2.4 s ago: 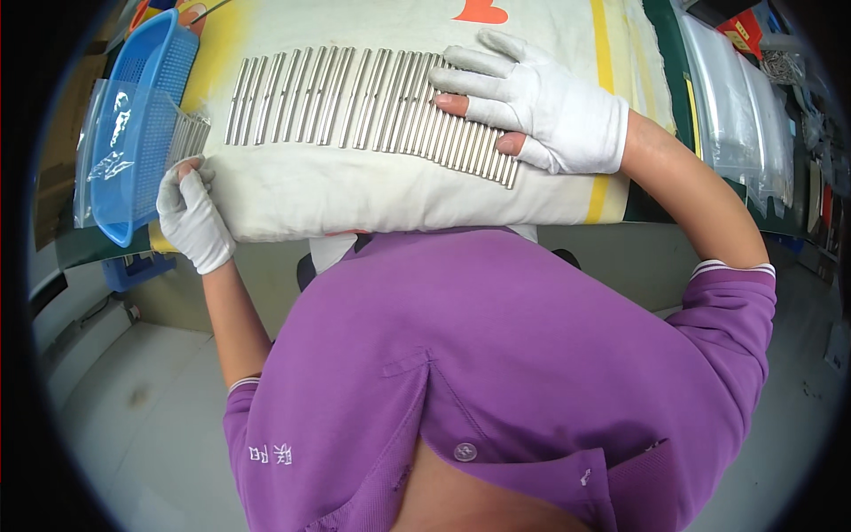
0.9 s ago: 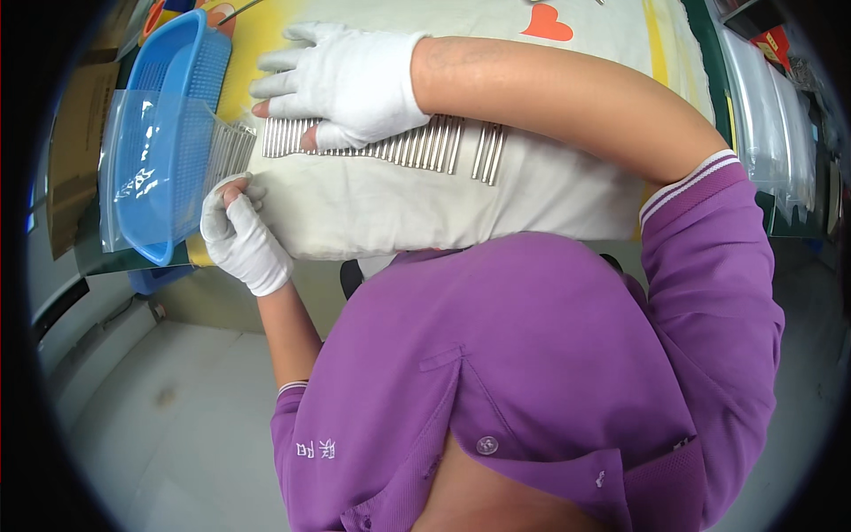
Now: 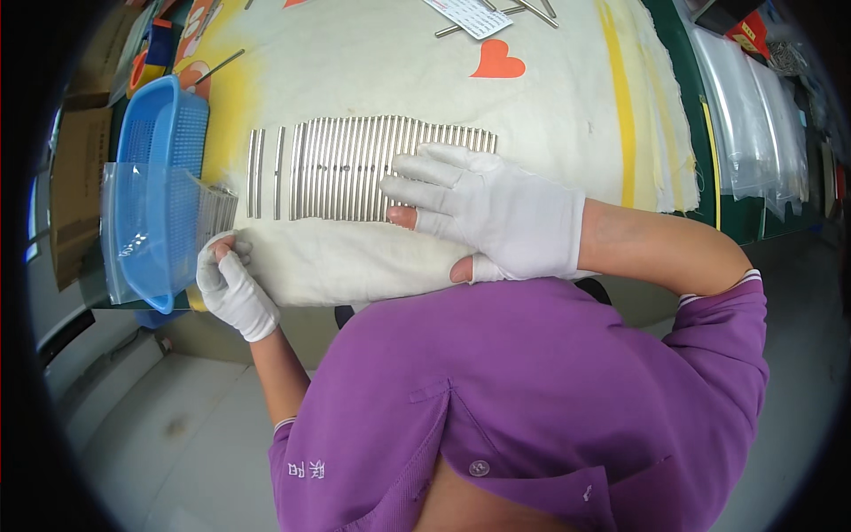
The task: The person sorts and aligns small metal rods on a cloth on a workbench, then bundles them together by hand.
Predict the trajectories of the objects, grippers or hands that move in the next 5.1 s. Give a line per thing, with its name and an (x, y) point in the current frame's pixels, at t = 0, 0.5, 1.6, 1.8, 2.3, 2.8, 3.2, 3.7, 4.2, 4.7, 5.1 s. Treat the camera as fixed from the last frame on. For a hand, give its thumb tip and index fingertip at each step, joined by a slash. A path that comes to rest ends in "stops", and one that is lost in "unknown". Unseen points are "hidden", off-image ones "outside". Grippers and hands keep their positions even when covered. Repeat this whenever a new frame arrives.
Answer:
large bunch of metal rods: (366, 168) (333, 152) (344, 159) (377, 167) (435, 169) (435, 168) (432, 165) (432, 164) (425, 166) stops
left hand: (223, 248)/(229, 238) (232, 252)/(234, 247) (234, 241)/(235, 235) (260, 205)/(252, 189) (336, 181)/(323, 156) (305, 187)/(295, 164) (305, 187)/(293, 163) (306, 186)/(296, 162) (311, 186)/(301, 164) stops
right hand: (453, 271)/(397, 210) (387, 278)/(322, 210) (396, 246)/(342, 188) (458, 258)/(407, 193) (575, 170)/(556, 168) (561, 174)/(549, 173) (551, 180)/(549, 181) (537, 163)/(528, 167) (520, 167)/(508, 174) (507, 161)/(493, 173) (487, 158)/(480, 162)

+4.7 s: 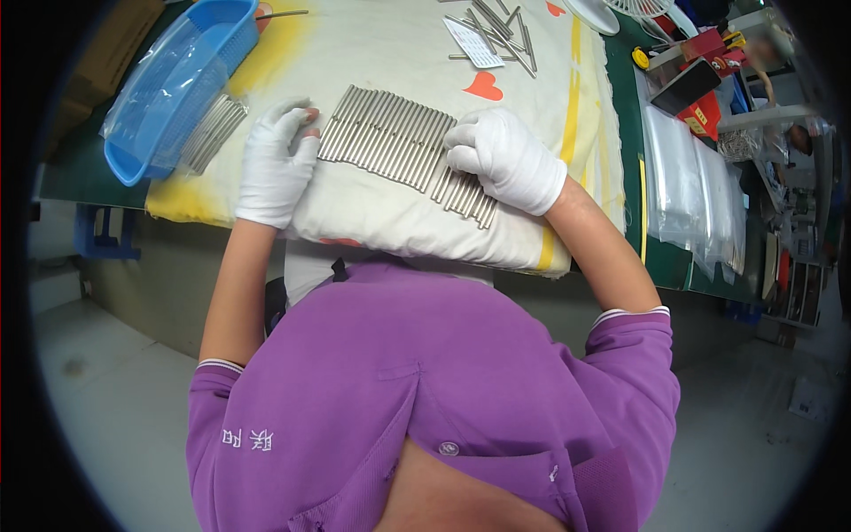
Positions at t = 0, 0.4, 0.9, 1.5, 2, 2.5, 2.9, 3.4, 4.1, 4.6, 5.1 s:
large bunch of metal rods: (406, 145) (403, 143) (402, 144) (403, 145) (398, 145) (396, 147) (396, 151) (396, 153) (399, 161) (417, 169) (431, 155)
small bunch of metal rods: hidden hidden hidden hidden hidden hidden hidden hidden (336, 122) (378, 43) (356, 24)
right hand: (471, 161)/(459, 162) (457, 153)/(451, 154) (442, 154)/(449, 154) (445, 144)/(431, 143) (433, 141)/(419, 141) (417, 136)/(411, 135) (415, 130)/(391, 126) (411, 129)/(386, 131) (393, 121)/(375, 120) (387, 127)/(368, 125) (478, 143)/(428, 110)

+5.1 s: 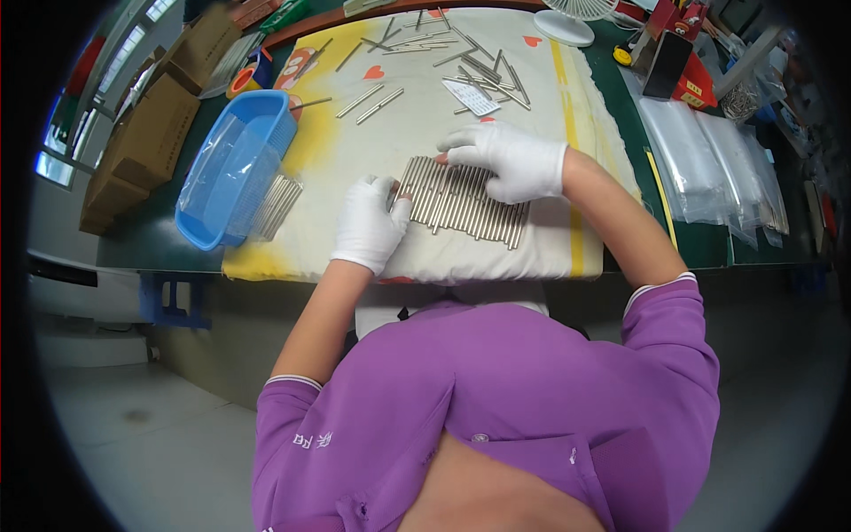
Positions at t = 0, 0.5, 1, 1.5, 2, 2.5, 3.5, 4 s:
large bunch of metal rods: (460, 201) (475, 204) (486, 208) (496, 217) (497, 225) (496, 227) (557, 133) (570, 111)
small bunch of metal rods: hidden hidden hidden hidden hidden hidden (513, 201) (525, 167)
left hand: (405, 198)/(395, 191) (436, 195)/(422, 182) (474, 209)/(456, 186) (503, 234)/(486, 186) (489, 241)/(480, 217) (487, 248)/(480, 229) (505, 232)/(491, 217) (502, 189)/(505, 182)
right hand: (495, 181)/(447, 164) (545, 214)/(493, 192) (526, 213)/(464, 173) (515, 227)/(503, 202) (515, 221)/(510, 214) (508, 225)/(505, 214) (542, 152)/(538, 127) (551, 128)/(555, 121)

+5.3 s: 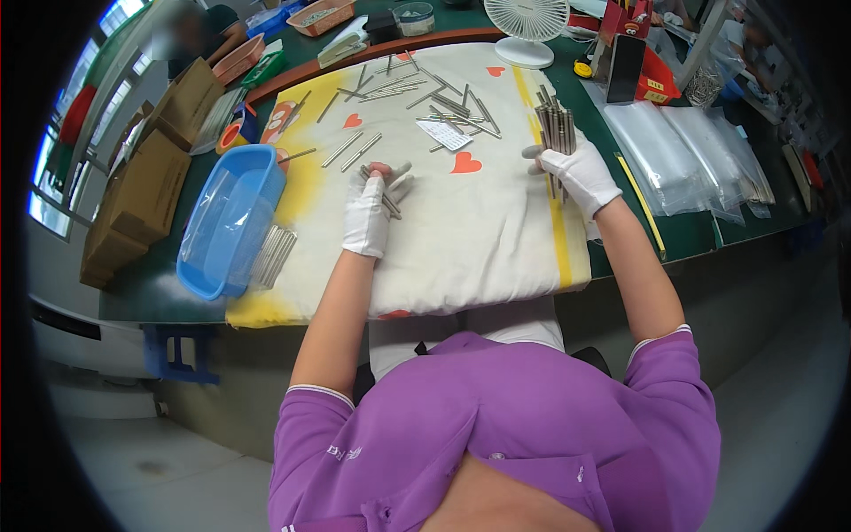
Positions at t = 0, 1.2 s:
large bunch of metal rods: (556, 129) (417, 192)
left hand: (375, 168)/(384, 165) (434, 219)/(447, 166)
right hand: (536, 153)/(532, 138) (397, 229)/(393, 200)

